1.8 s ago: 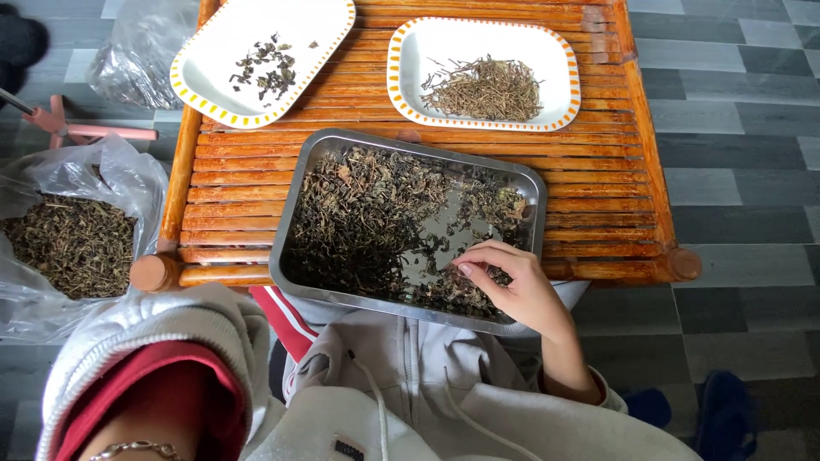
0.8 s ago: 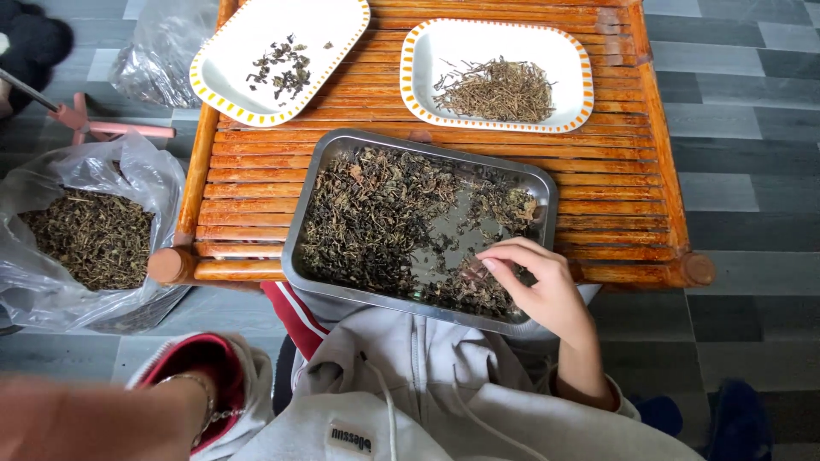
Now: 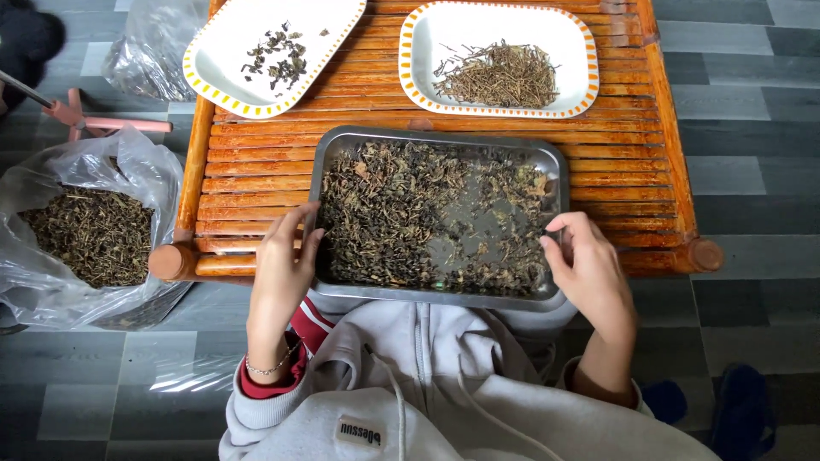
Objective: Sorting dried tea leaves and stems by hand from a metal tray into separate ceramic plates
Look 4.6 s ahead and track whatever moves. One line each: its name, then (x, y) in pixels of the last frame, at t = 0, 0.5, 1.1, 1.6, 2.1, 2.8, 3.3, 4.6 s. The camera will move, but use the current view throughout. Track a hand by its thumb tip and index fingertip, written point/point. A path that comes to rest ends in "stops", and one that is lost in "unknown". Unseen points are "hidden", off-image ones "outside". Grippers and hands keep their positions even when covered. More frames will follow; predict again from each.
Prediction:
left hand: (320, 231)/(316, 203) (359, 228)/(347, 193) (426, 245)/(429, 211) (444, 243)/(446, 216) (460, 254)/(464, 251) (458, 253)/(459, 244) (441, 242)/(438, 244) (440, 246)/(435, 246)
right hand: (543, 243)/(553, 230) (537, 214)/(535, 203) (474, 191)/(474, 186) (480, 209)/(476, 209) (473, 263)/(475, 260) (468, 261)/(466, 254) (493, 190)/(487, 192) (464, 226)/(464, 228)

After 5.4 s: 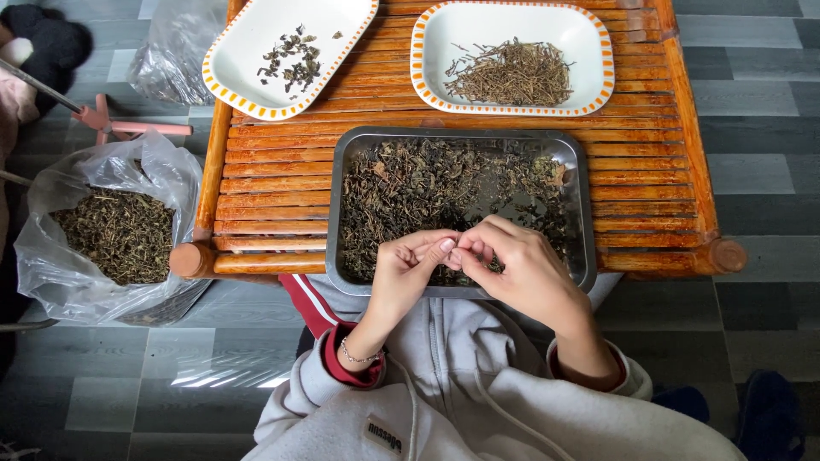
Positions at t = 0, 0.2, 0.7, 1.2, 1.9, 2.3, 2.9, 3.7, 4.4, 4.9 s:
left hand: (449, 243)/(457, 233) (451, 244)/(459, 233) (453, 244)/(460, 234) (448, 241)/(454, 217) (448, 241)/(456, 227) (448, 242)/(456, 227) (449, 242)/(457, 230) (439, 234)/(452, 227) (447, 233)/(463, 228) (471, 237)/(470, 236)
right hand: (462, 256)/(463, 255) (463, 256)/(464, 254) (468, 255)/(464, 255) (505, 172)/(498, 171) (480, 176)/(478, 171) (473, 178)/(472, 168) (473, 180)/(472, 173) (481, 193)/(479, 186) (499, 236)/(492, 225) (484, 250)/(479, 241)

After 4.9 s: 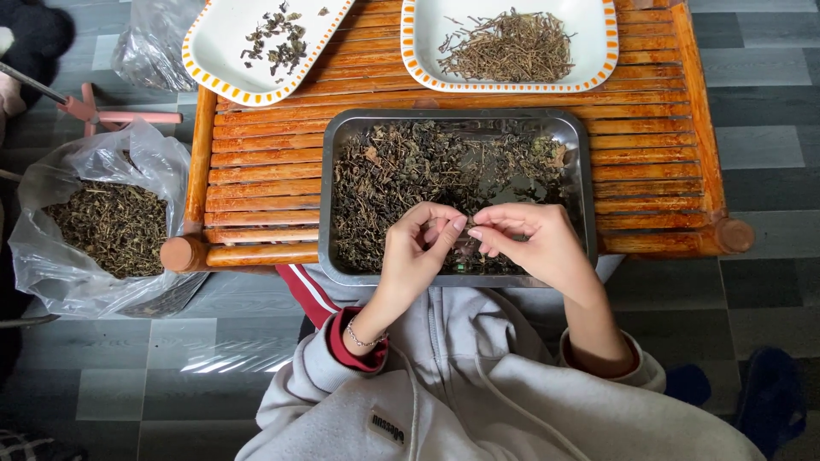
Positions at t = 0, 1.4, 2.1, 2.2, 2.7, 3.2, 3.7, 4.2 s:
left hand: (466, 222)/(465, 221) (442, 217)/(463, 197) (428, 212)/(454, 196) (424, 210)/(447, 191) (417, 209)/(433, 181) (419, 208)/(439, 191) stops
right hand: (480, 236)/(474, 226) (490, 221)/(481, 204) (462, 219)/(460, 208) (493, 203)/(486, 196) (479, 239)/(475, 237) (469, 242)/(471, 241) (469, 241)/(474, 244) (473, 227)/(472, 228)

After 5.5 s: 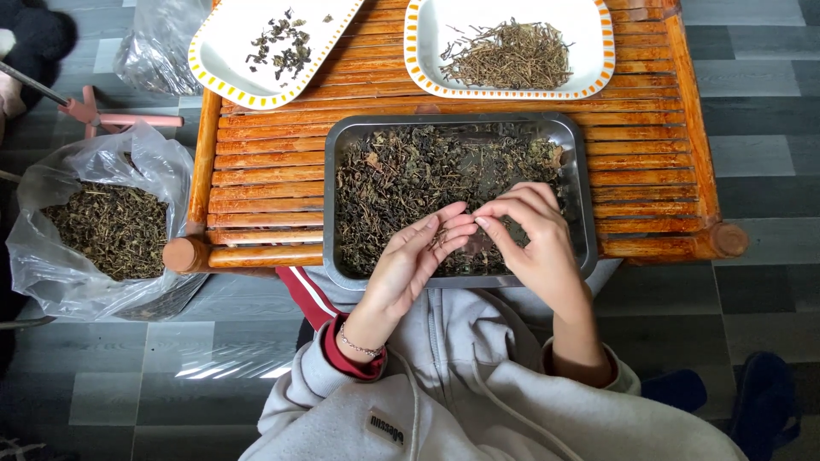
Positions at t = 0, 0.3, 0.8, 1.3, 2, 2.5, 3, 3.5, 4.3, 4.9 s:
right hand: (479, 220)/(475, 218) (475, 234)/(472, 229) (465, 238)/(467, 235) (463, 234)/(463, 221) (467, 233)/(472, 226) (469, 237)/(472, 232) (470, 233)/(473, 233) (470, 230)/(469, 227) (489, 204)/(477, 193) (481, 213)/(481, 209)

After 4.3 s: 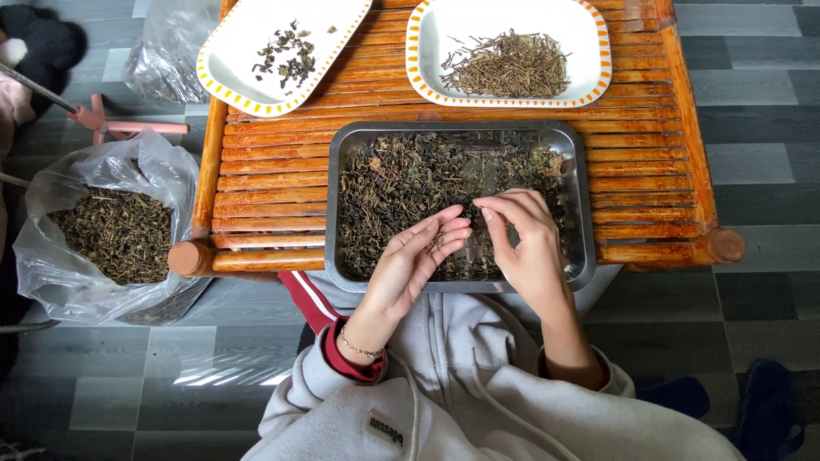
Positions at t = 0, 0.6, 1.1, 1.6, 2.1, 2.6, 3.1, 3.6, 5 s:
small bunch of tea stems: (434, 242) (436, 241) (441, 248) (445, 253) (446, 257) (444, 255) (446, 255) (449, 257) hidden
left hand: (434, 223)/(456, 207) (434, 223)/(456, 208) (438, 227)/(461, 213) (442, 232)/(465, 227) (449, 235)/(467, 233) (443, 230)/(460, 235) stops
right hand: (488, 210)/(476, 199) (480, 218)/(481, 214) (468, 224)/(470, 223) (462, 229)/(464, 225) (458, 230)/(459, 223) (457, 232)/(458, 228) stops

